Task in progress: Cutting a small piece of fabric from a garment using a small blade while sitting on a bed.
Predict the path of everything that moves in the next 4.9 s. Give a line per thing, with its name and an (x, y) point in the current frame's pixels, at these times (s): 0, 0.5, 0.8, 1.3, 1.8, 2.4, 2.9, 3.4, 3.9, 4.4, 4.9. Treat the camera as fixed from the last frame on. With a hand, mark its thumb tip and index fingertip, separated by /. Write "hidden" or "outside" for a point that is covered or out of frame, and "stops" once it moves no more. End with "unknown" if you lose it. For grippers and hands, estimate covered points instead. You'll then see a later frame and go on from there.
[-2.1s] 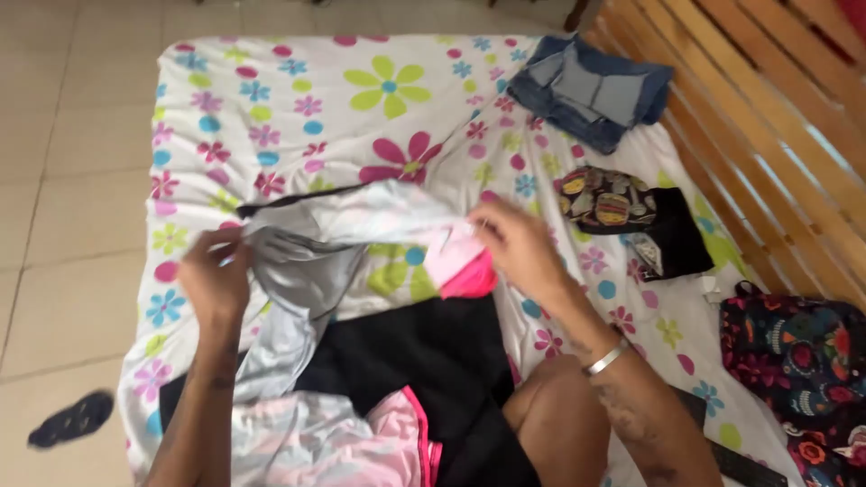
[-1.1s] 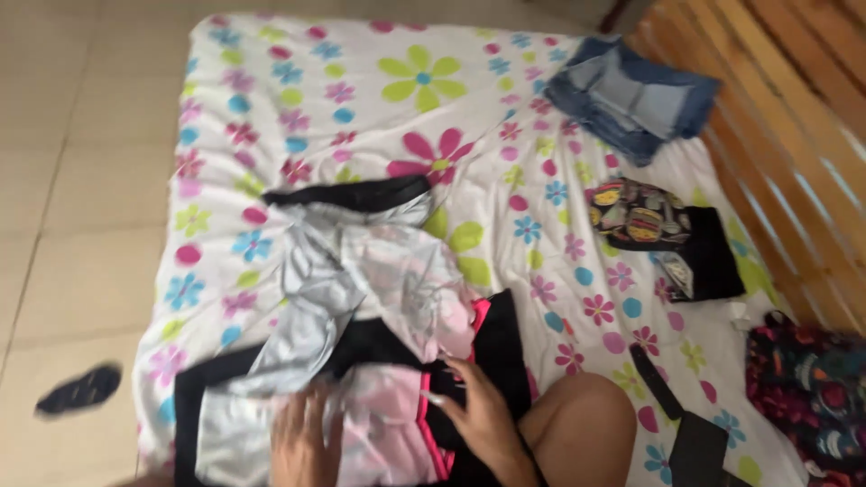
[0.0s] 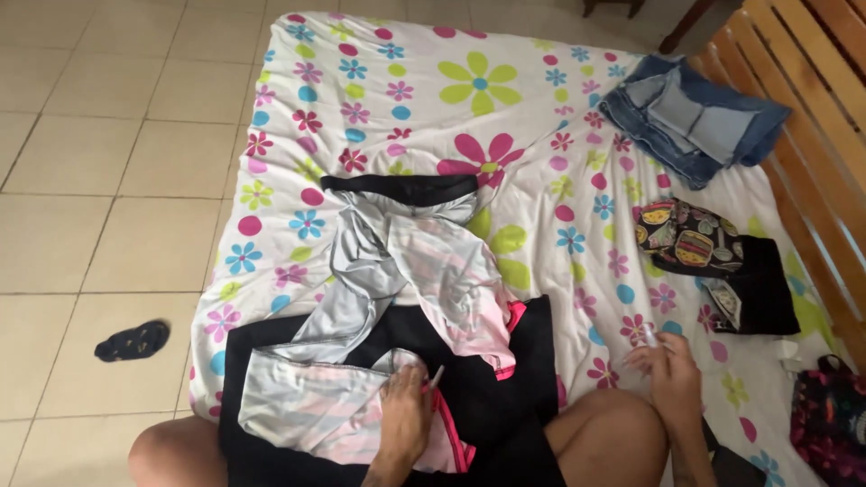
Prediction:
small red-handled blade (seam ripper): hidden hidden hidden hidden hidden (493, 371) (492, 436) (478, 430) (466, 422) (456, 434) (452, 440)
left hand: (428, 388)/(426, 370) outside/(412, 473) (414, 420)/(420, 405) (377, 407)/(417, 409) (409, 436)/(414, 440) (404, 410)/(409, 441) (410, 419)/(435, 417) (401, 413)/(418, 443) (430, 428)/(437, 468) (439, 434)/(436, 472) (439, 441)/(457, 471)
right hand: (655, 345)/(651, 336) (438, 405)/(431, 415) (529, 434)/(542, 405) (506, 387)/(502, 381) (533, 369)/(532, 363) (499, 380)/(515, 371) (472, 436)/(480, 428) (466, 434)/(492, 421) (478, 411)/(475, 407) (474, 422)/(469, 421) (468, 425)/(468, 422)

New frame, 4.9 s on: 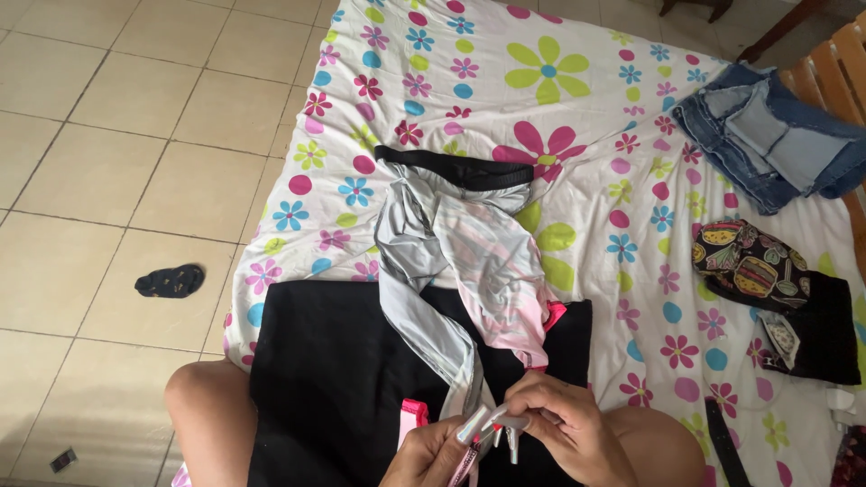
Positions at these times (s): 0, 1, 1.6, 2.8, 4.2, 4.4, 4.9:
small red-handled blade (seam ripper): (490, 430) (489, 435) (500, 440) (473, 443) (537, 394) (540, 423) (502, 446)
left hand: (474, 428)/(488, 461) (473, 435)/(483, 467) (480, 449)/(475, 484) (465, 428)/(474, 457) (469, 448)/(484, 434) (470, 460)/(459, 456) (466, 478)/(460, 464)
right hand: (508, 418)/(509, 415) (509, 425)/(509, 421) (506, 433)/(506, 434) (480, 438)/(495, 421) (542, 406)/(560, 381) (557, 428)/(552, 421) (524, 439)/(517, 431)

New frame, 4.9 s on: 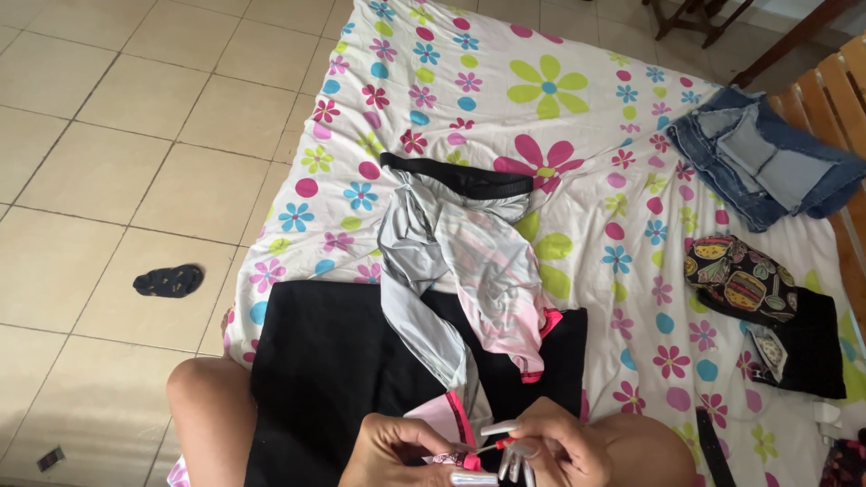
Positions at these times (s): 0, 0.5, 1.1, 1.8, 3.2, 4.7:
small red-handled blade (seam ripper): (502, 444) (491, 447) (489, 445) (461, 463) (495, 371) (534, 326)
left hand: (466, 474)/(459, 462) (465, 479)/(461, 462) (467, 476)/(460, 464) outside (494, 416)/(469, 438) (578, 466)/(531, 441)
right hand: (523, 437)/(516, 429) (507, 446)/(504, 432) (500, 444)/(499, 433) (457, 460)/(465, 448) (517, 363)/(504, 370) (564, 325)/(560, 318)

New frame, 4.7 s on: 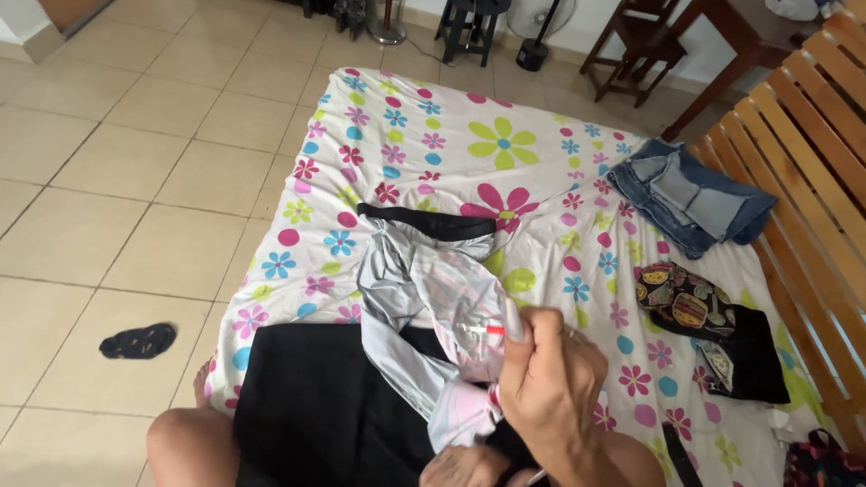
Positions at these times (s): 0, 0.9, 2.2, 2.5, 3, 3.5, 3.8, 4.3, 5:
grey and pink leggings with black waistband: (419, 304) (439, 340) (426, 299) (425, 299) (424, 296) (424, 294) (426, 292) (422, 293) (420, 296)
small red-handled blade (seam ripper): (494, 330) (653, 319) (492, 403) (473, 409) (487, 409) (487, 432) (493, 439) (485, 444) (480, 449)
left hand: (548, 464)/(507, 452) (320, 318)/(327, 321) (454, 444)/(455, 442) (455, 466)/(456, 452) (446, 444)/(464, 435) (437, 433)/(445, 427) (440, 437)/(451, 432) (443, 444)/(456, 439) (443, 451)/(453, 443)
right hand: (516, 325)/(515, 323) (673, 316)/(650, 315) (514, 402)/(505, 402) (493, 404)/(485, 406) (503, 411)/(500, 412) (495, 433)/(500, 429) (493, 444)/(502, 438) (495, 443)/(492, 436) (490, 453)/(490, 439)

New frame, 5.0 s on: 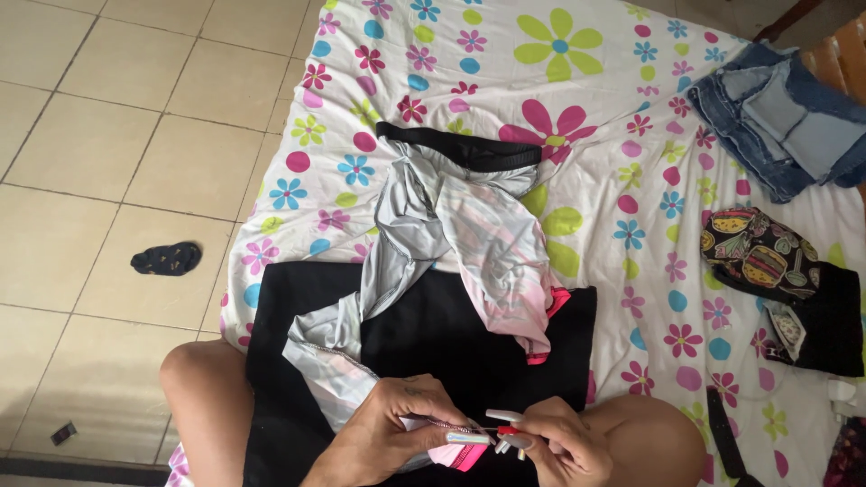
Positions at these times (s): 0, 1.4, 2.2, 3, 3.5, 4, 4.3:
small red-handled blade (seam ripper): (505, 430) (498, 436) (470, 431) (501, 428) (517, 424) (513, 421) (508, 420)
left hand: (461, 434)/(474, 427) (465, 443)/(473, 437) (463, 448)/(466, 444) (464, 440)/(474, 432) (450, 437)/(478, 429) (438, 441)/(476, 431) (436, 445)/(475, 436)
right hand: (515, 435)/(516, 420) (511, 441)/(511, 426) (474, 435)/(476, 427) (519, 429)/(514, 422) (533, 425)/(529, 421) (529, 422)/(523, 417) (518, 413)/(515, 416)

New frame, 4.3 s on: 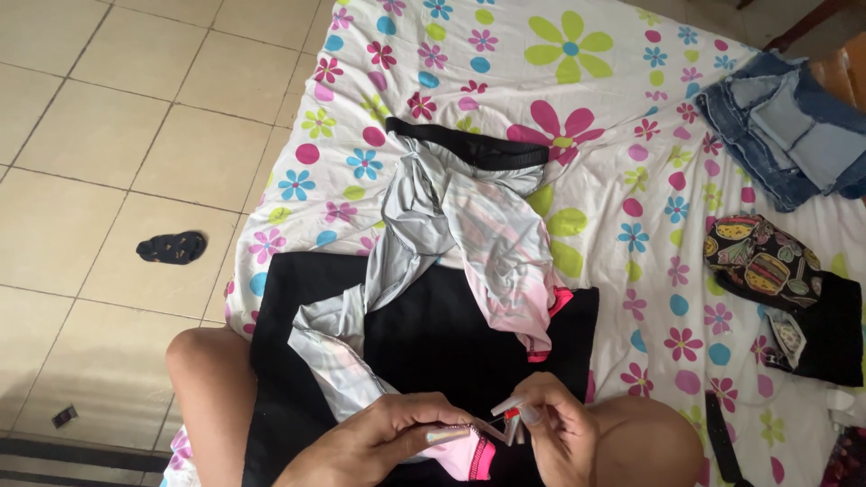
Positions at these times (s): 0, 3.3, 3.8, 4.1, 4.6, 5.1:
left hand: (442, 432)/(480, 426) (463, 418)/(485, 379) (468, 418)/(493, 380) (474, 420)/(501, 382) (463, 425)/(488, 388) (459, 430)/(485, 387)

